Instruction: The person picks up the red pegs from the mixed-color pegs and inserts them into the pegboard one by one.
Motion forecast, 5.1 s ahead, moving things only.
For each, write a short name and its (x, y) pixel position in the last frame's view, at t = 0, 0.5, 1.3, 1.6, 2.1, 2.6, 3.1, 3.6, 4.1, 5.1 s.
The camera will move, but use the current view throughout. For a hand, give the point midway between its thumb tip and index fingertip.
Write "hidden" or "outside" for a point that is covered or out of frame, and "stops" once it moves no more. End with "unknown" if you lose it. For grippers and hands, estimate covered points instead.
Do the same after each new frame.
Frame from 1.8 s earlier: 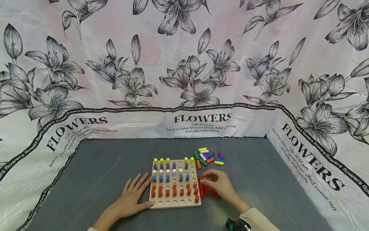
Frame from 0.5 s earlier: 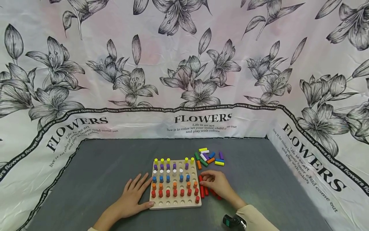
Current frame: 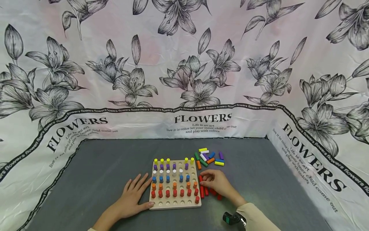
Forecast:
red wooden peg: (202, 178) (202, 177) (203, 177) (203, 177) (203, 177) (203, 178) (202, 179) (198, 184) (194, 189) (191, 198)
right hand: (202, 178) (204, 177) (205, 177) (204, 177) (204, 177) (204, 177) (202, 178) (198, 183) (194, 189) (192, 196)

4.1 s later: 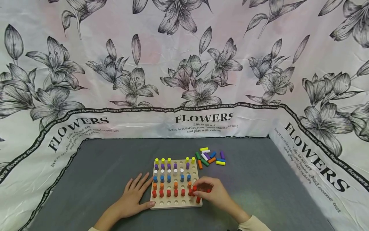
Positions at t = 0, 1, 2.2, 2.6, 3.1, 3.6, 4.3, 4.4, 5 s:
red wooden peg: (195, 189) (192, 198) stops
right hand: (195, 189) (193, 196) (192, 197) (192, 197) (194, 196) (197, 190) (208, 179) (209, 179) (215, 181)

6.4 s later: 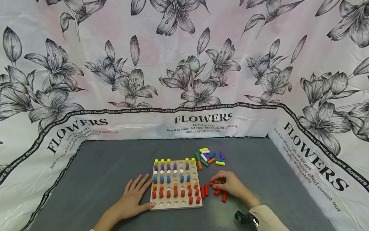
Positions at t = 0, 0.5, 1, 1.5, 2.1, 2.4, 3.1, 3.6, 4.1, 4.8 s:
red wooden peg: (213, 184) (213, 183) (212, 182) (212, 180) (207, 178) (204, 178) (196, 183) (190, 188) (186, 194) (184, 198)
right hand: (213, 183) (212, 183) (212, 182) (212, 180) (208, 179) (205, 178) (196, 184) (191, 188) (187, 194) (185, 198)

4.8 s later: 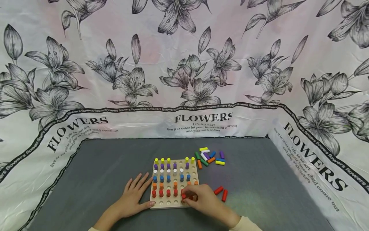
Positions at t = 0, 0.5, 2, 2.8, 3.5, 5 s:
right hand: (184, 197) (184, 198) (185, 198) (193, 190) (206, 181) (215, 188)

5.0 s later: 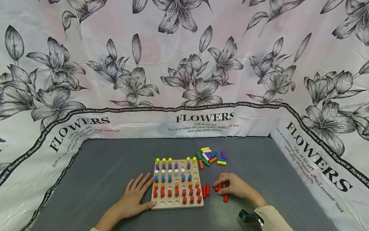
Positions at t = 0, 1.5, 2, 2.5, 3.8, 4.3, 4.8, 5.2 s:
red wooden peg: (219, 189) (214, 188) (211, 188) (207, 189) (191, 191) (185, 191) (181, 191) (178, 191)
right hand: (217, 188) (213, 188) (210, 187) (205, 189) (189, 192) (184, 191) (183, 190) (180, 191)

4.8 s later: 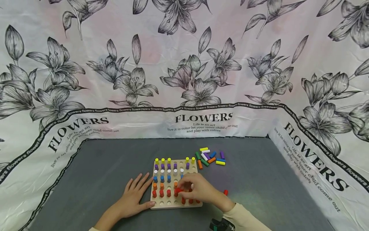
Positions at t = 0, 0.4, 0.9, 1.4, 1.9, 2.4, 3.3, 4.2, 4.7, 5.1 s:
red wooden peg: (180, 191) (177, 191) (177, 193) (177, 196) (177, 198) stops
right hand: (182, 190) (179, 191) (179, 194) (179, 197) (178, 198) (178, 198) (178, 199) (178, 200) (179, 198) (182, 191)

